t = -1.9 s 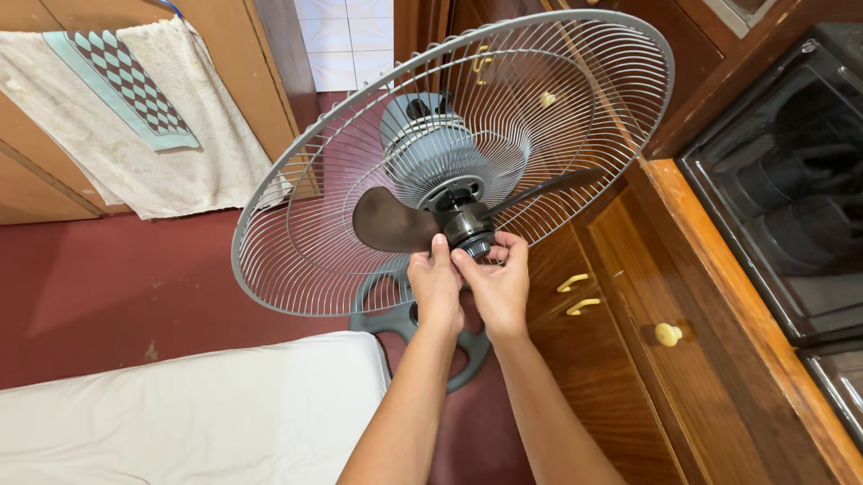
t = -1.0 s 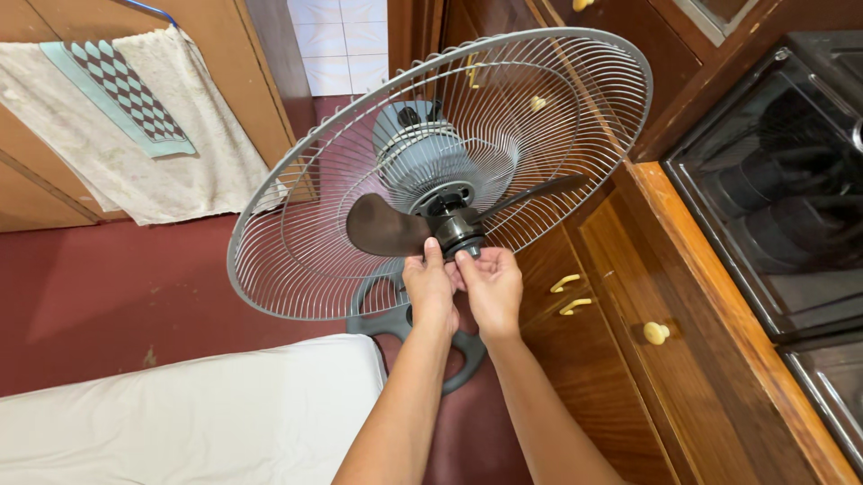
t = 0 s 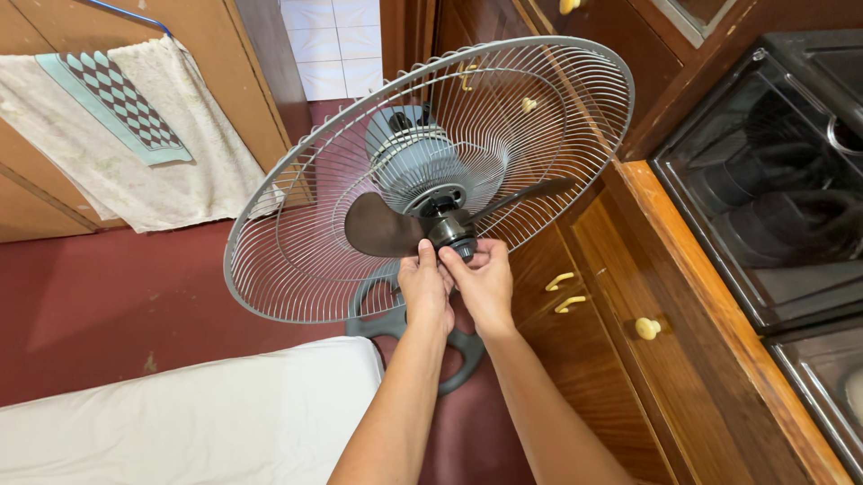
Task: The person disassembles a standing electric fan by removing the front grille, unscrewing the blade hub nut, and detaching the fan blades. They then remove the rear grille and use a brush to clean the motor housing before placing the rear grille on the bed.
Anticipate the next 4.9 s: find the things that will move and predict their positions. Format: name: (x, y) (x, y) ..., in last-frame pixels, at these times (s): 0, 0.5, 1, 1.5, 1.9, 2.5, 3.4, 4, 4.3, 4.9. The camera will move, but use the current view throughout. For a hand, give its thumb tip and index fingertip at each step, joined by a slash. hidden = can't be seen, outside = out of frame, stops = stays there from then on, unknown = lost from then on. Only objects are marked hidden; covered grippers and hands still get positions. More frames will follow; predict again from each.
right hand: (447, 249)/(468, 244) (446, 245)/(465, 244) (471, 239)/(460, 251) (467, 248)/(457, 256) (474, 246)/(461, 257) (474, 246)/(448, 270) (450, 259)/(462, 258) (451, 252)/(456, 264) (472, 248)/(449, 271) (475, 253)/(457, 276)

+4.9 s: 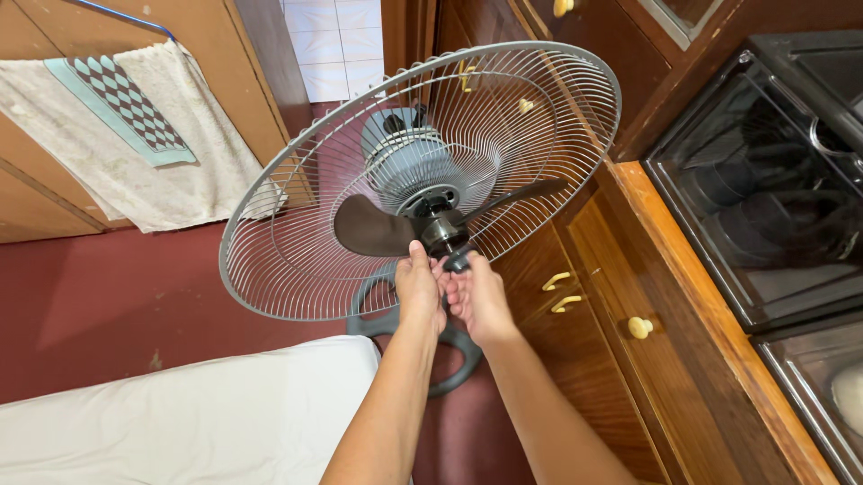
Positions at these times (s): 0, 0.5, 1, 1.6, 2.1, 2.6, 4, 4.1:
round dark blade hub cap nut: (458, 260) (465, 266) (532, 223) (784, 133) (845, 115) (832, 111) stops
left hand: (412, 243)/(426, 259) (429, 241)/(447, 263) (527, 221)/(519, 208) (832, 142)/(785, 118) outside/(845, 125) outside/(860, 50) outside outside
right hand: (473, 251)/(455, 274) (480, 267)/(461, 274) (540, 234)/(529, 229) (760, 190)/(724, 181) (706, 229)/(691, 229) (684, 222)/(668, 216) (651, 324)/(629, 319) (641, 345)/(620, 339)

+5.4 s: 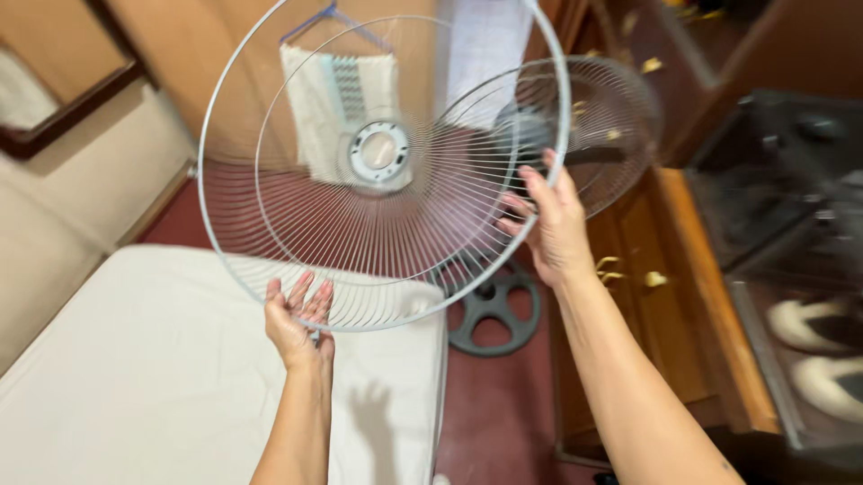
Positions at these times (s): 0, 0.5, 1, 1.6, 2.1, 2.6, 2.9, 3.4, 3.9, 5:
grey wire front fan grille: (382, 156) (316, 273) (368, 323) (377, 337) (382, 328) stops
dark three-blade fan propeller: (537, 159) (537, 159) (537, 159) (537, 159) (537, 159) (537, 159) (532, 188) (526, 193) (525, 191) (532, 213)
left hand: (275, 294)/(276, 280) (261, 377)/(266, 376) (310, 392)/(315, 393) (335, 402)/(335, 406) (393, 309)/(395, 312) (472, 228)/(476, 228) (508, 199)/(509, 205) (505, 194)/(510, 193) (517, 197)/(514, 186) (520, 214)/(520, 206)
right hand: (534, 177)/(546, 154) (392, 272)/(401, 242) (429, 327)/(439, 306) (437, 357)/(441, 347) (450, 315)/(452, 315) (525, 230)/(513, 235) (537, 201)/(541, 210) (514, 203)/(541, 192) (522, 206)/(536, 186) (535, 224)/(548, 209)

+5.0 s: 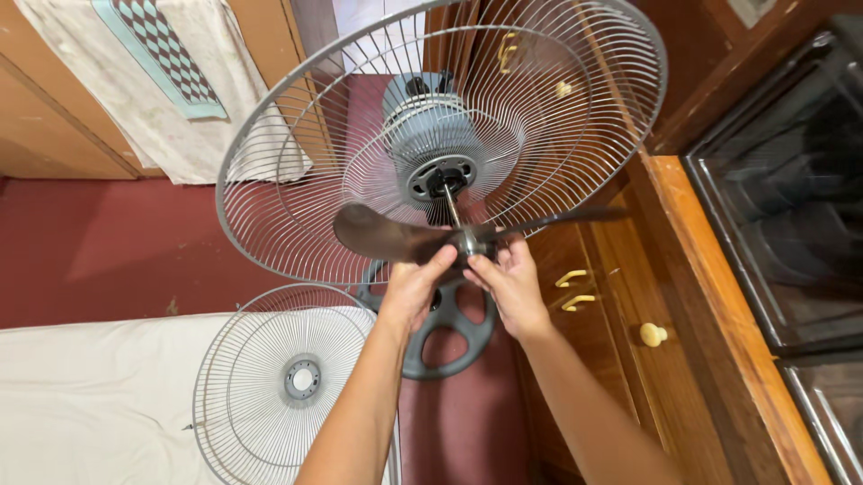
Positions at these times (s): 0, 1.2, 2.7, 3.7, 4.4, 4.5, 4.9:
dark three-blade fan propeller: (468, 242) (314, 407) (297, 391) stops
left hand: (451, 250)/(449, 231) (309, 416)/(304, 426) (310, 376)/(314, 374) (435, 183)/(450, 203) (467, 214)/(464, 227) (465, 214)/(467, 221) (470, 214)/(468, 216)
right hand: (476, 258)/(491, 230) (339, 420)/(346, 407) (340, 394)/(341, 387) (472, 182)/(459, 199) (455, 180)/(451, 192) (454, 179)/(451, 194) (452, 178)/(450, 200)

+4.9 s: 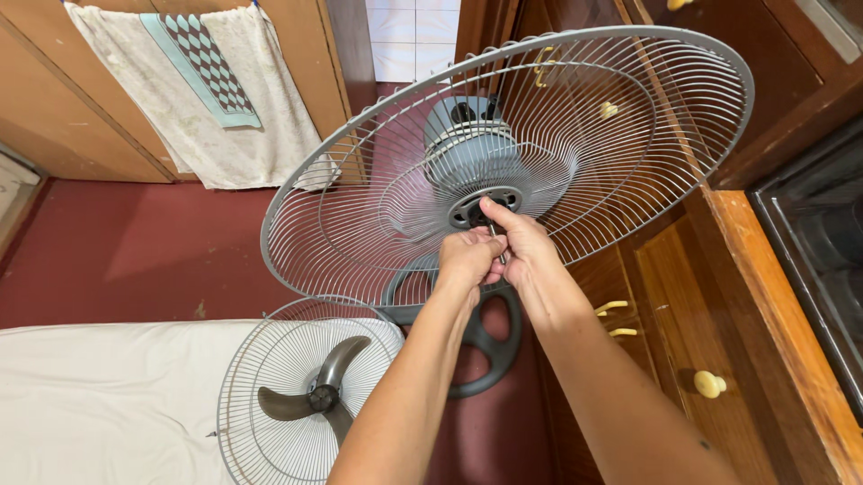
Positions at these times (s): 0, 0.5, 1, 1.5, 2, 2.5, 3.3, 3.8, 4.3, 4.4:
right hand: (488, 201)/(484, 222) (475, 212)/(511, 213) (517, 206)/(474, 230) (513, 196)/(476, 223) (510, 195)/(478, 224) (515, 201)/(482, 227) (499, 200)/(486, 223) (523, 202)/(490, 222) (525, 202)/(500, 222) (521, 204)/(492, 225)

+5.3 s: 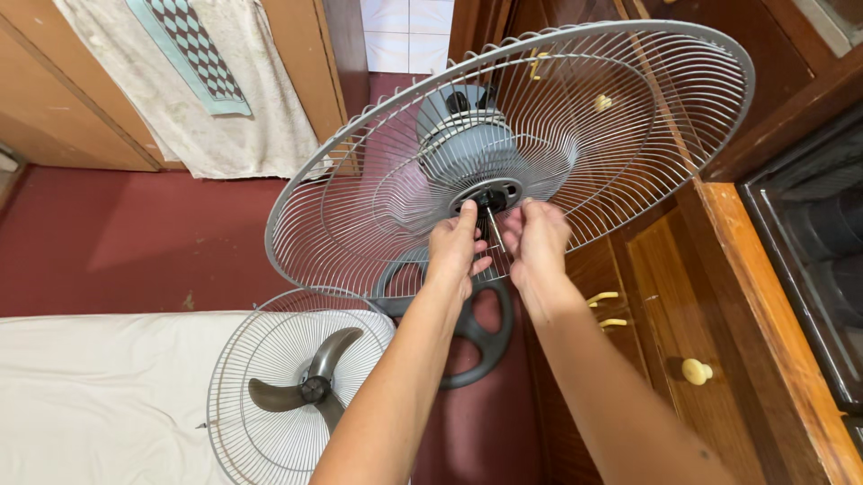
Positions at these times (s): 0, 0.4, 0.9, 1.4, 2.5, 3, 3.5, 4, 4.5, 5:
black plastic grille lock ring: (487, 202) (487, 203) (490, 203) (482, 203) (486, 203) (485, 216) (521, 250) (770, 130) outside outside
left hand: (470, 202)/(477, 221) (470, 200)/(476, 219) (472, 197)/(482, 219) (452, 203)/(467, 217) (479, 197)/(486, 220) (466, 210)/(480, 224) (498, 234)/(514, 262) (742, 134)/(725, 130) outside outside
right hand: (526, 194)/(516, 202) (543, 197)/(516, 211) (525, 192)/(503, 214) (511, 190)/(512, 205) (495, 188)/(494, 200) (498, 209)/(511, 208) (534, 231)/(541, 238) (818, 116)/(829, 111) outside outside

